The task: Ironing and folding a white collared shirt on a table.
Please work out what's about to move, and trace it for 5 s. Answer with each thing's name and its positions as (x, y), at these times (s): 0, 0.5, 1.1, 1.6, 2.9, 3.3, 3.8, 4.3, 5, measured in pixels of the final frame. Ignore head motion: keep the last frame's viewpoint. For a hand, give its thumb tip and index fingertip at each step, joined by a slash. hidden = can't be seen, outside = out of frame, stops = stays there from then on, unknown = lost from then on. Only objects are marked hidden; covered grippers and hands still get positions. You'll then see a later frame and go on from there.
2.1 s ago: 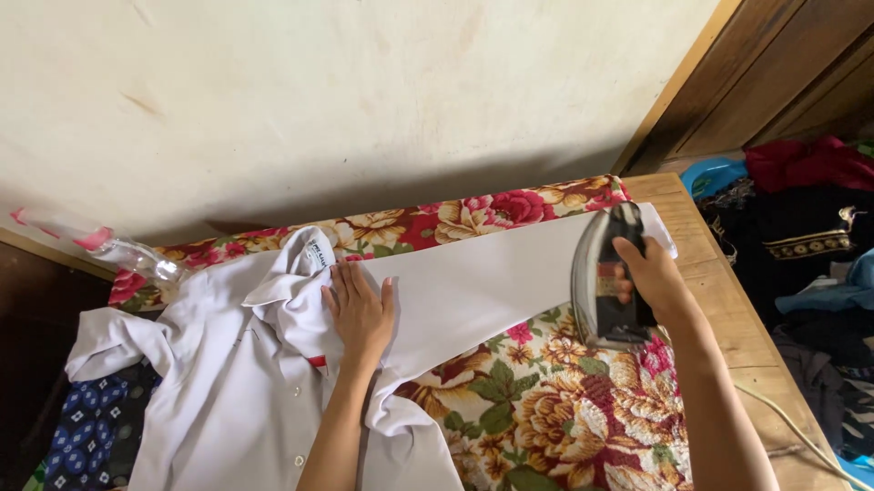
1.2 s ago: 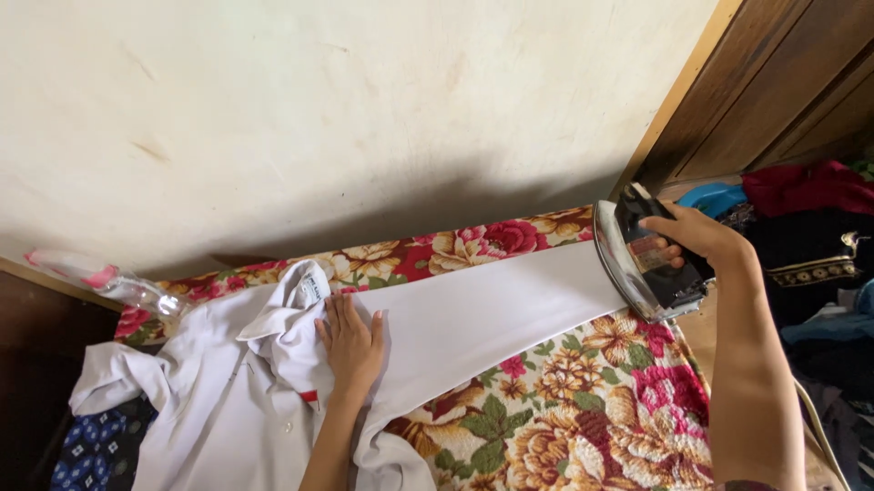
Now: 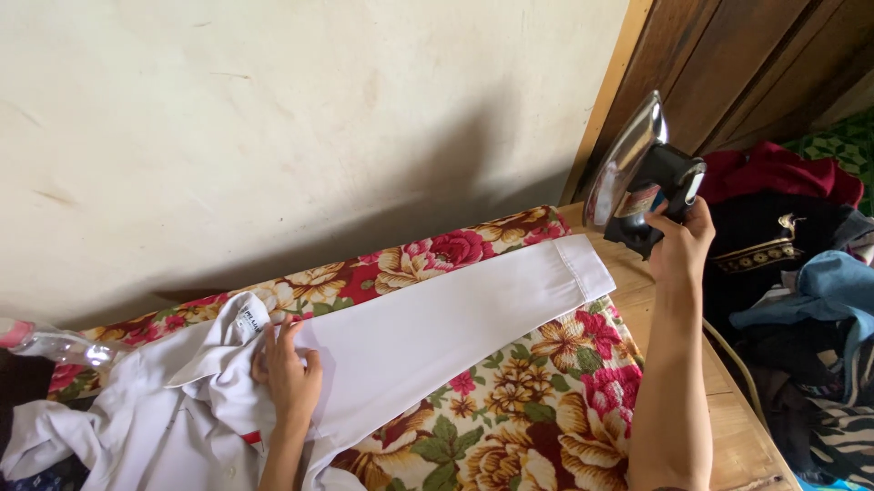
black and silver clothes iron: (645, 180) (646, 191) (643, 200) stops
white long-sleeved collared shirt: (246, 409) (226, 441) outside (331, 471) (565, 416) (586, 404) (602, 401) (589, 412) (575, 402)
left hand: (308, 353)/(297, 324) (287, 335)/(293, 325) (372, 299)/(385, 293) (551, 279)/(572, 275) (197, 399)/(172, 378) (349, 424)/(344, 430) (369, 409)/(376, 400) (299, 331)/(276, 318) (179, 320)/(203, 331)
right hand: (648, 213)/(670, 198) (650, 237)/(675, 224) (479, 319)/(464, 284) (549, 317)/(528, 261) (566, 316)/(566, 306) (543, 299)/(542, 286) outside (547, 336)/(543, 305) (605, 287)/(603, 273)

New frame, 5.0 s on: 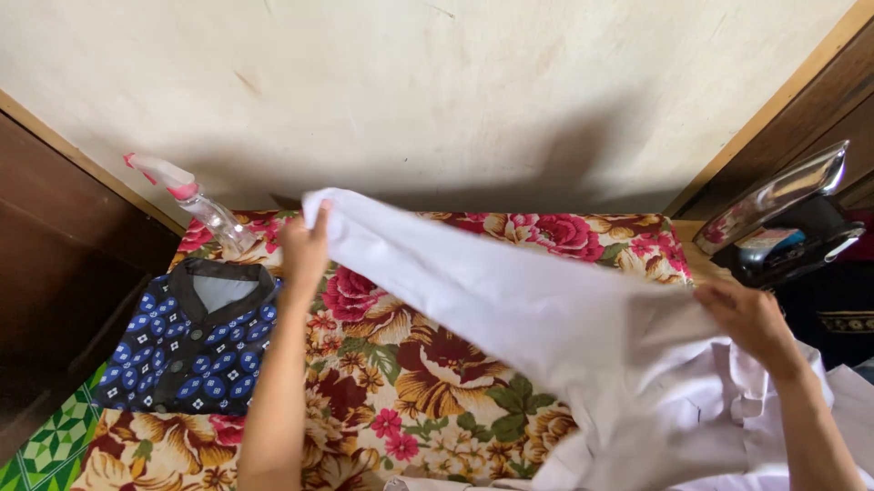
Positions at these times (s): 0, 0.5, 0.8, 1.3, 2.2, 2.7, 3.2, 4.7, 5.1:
black and silver clothes iron: (781, 221) (781, 221) (781, 221) (781, 221) (565, 288) (518, 274) (475, 253) (557, 318) (444, 274)
white long-sleeved collared shirt: (649, 389) (652, 378) (651, 369) (636, 347) (552, 314) stops
left hand: (326, 206)/(335, 224) (341, 214)/(332, 221) (324, 214)/(315, 223) (323, 231)/(308, 238) (313, 223)/(315, 233) (310, 220)/(313, 234) (312, 219)/(312, 225) stops
right hand: (704, 299)/(703, 286) (531, 389)/(554, 362) (578, 404)/(565, 388) (782, 273)/(842, 273) (558, 293)/(567, 275) (500, 273)/(521, 251) (454, 256)/(472, 230) (549, 322)/(566, 306) (424, 275)/(448, 256)

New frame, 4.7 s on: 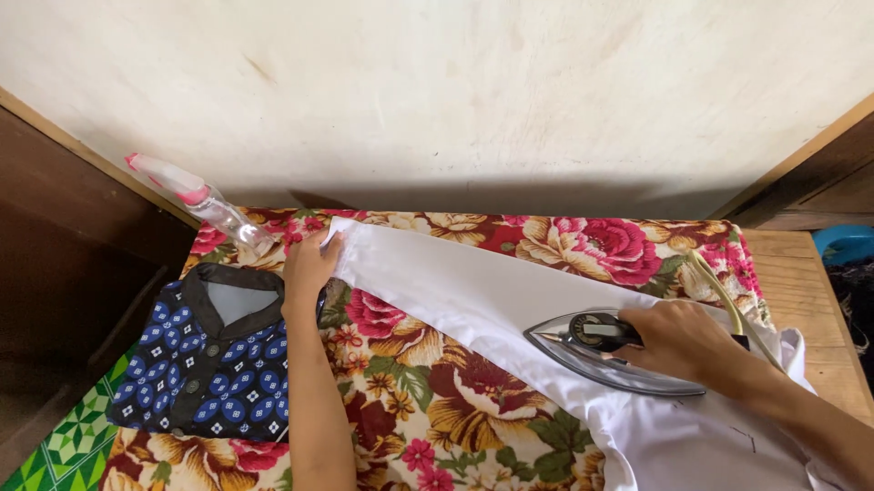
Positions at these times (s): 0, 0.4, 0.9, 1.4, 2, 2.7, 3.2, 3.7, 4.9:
black and silver clothes iron: (621, 352) (487, 297) (411, 274) (594, 381) (437, 313) (563, 301) (531, 293) (468, 271) outside
left hand: (341, 235)/(335, 230) (333, 232)/(333, 224) (337, 232)/(327, 224) (337, 234)/(330, 227) (332, 231)/(323, 229) (331, 236)/(324, 231) (332, 237)/(316, 230) (372, 234)/(340, 221) (403, 283)/(366, 275)
right hand: (610, 355)/(629, 334) (463, 296)/(490, 274) (389, 276)/(417, 255) (570, 379)/(590, 353) (409, 305)/(439, 288) (533, 282)/(564, 276) (505, 292)/(533, 268) (437, 258)/(467, 241) outside

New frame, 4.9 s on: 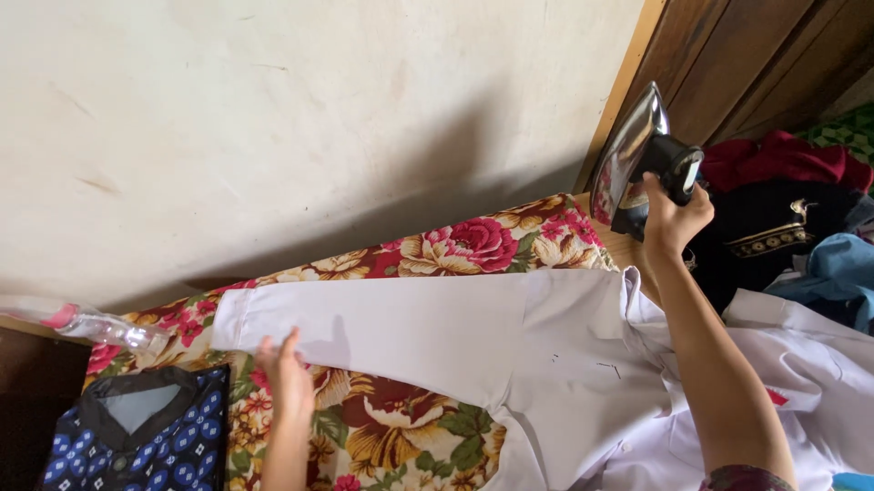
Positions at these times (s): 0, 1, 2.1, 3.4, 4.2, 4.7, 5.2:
black and silver clothes iron: (645, 166) (627, 200) stops
white long-sleeved collared shirt: (601, 389) (600, 386) (409, 318) (435, 304) (342, 305) (366, 313) (328, 272)
left hand: (298, 331)/(268, 335) (538, 450)/(510, 417) (192, 263)/(189, 263) (197, 457)/(196, 455) (168, 393)/(180, 385) (186, 406)/(198, 391) (185, 410)/(197, 395)
right hand: (650, 179)/(658, 179) (554, 291)/(559, 272) (515, 121)/(517, 128) (643, 351)/(631, 338) (382, 237)/(367, 220) (474, 303)/(483, 260) (394, 119)/(380, 82)

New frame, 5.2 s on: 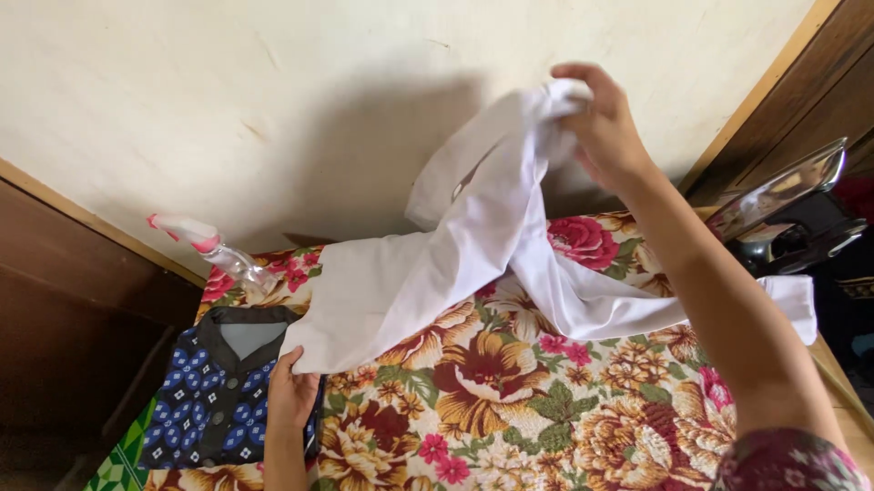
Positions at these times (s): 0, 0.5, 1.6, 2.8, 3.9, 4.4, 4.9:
black and silver clothes iron: (789, 215) (789, 215) (789, 215) (789, 215) (789, 215) (788, 236) hidden
white long-sleeved collared shirt: (464, 245) (481, 283) (512, 190) (523, 313) (544, 324) (537, 323) (532, 324)
left hand: (294, 348)/(302, 337) (297, 350)/(307, 338) (271, 185)/(279, 193) (316, 388)/(299, 403) (323, 403)/(304, 420) (315, 377)/(289, 373) (323, 326)/(322, 325)
right hand: (557, 114)/(551, 77) (609, 278)/(598, 270) (746, 103)/(728, 110) (609, 264)/(614, 259) (726, 416)/(744, 420) (784, 269)/(800, 261) unknown

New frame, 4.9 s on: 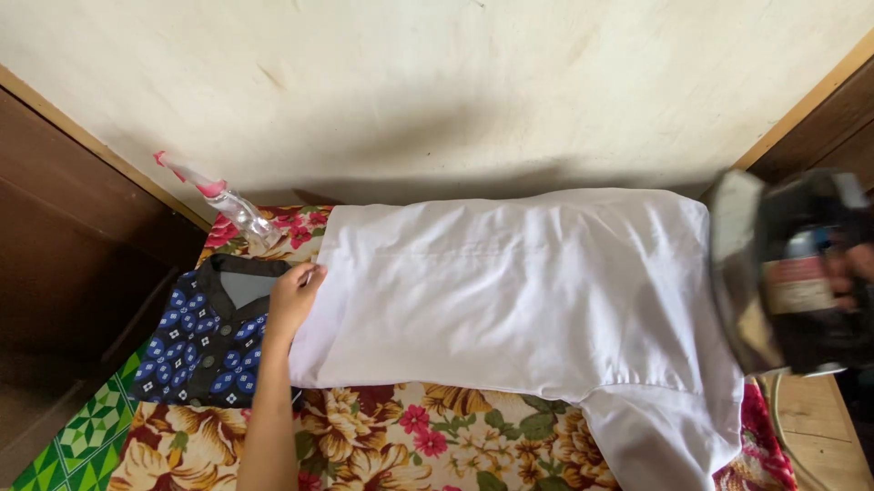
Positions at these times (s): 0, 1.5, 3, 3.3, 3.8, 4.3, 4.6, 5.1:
black and silver clothes iron: hidden (478, 289) (394, 296) (377, 285) (363, 303) (427, 303) (521, 294) (543, 301)
white long-sleeved collared shirt: (533, 293) (524, 275) stops
left hand: (325, 275)/(325, 274) (324, 267)/(320, 247) (321, 266)/(318, 248) (322, 279)/(297, 248) (321, 323)/(297, 299) (318, 334)/(314, 325) (315, 342)/(315, 330) (316, 345)/(319, 334)

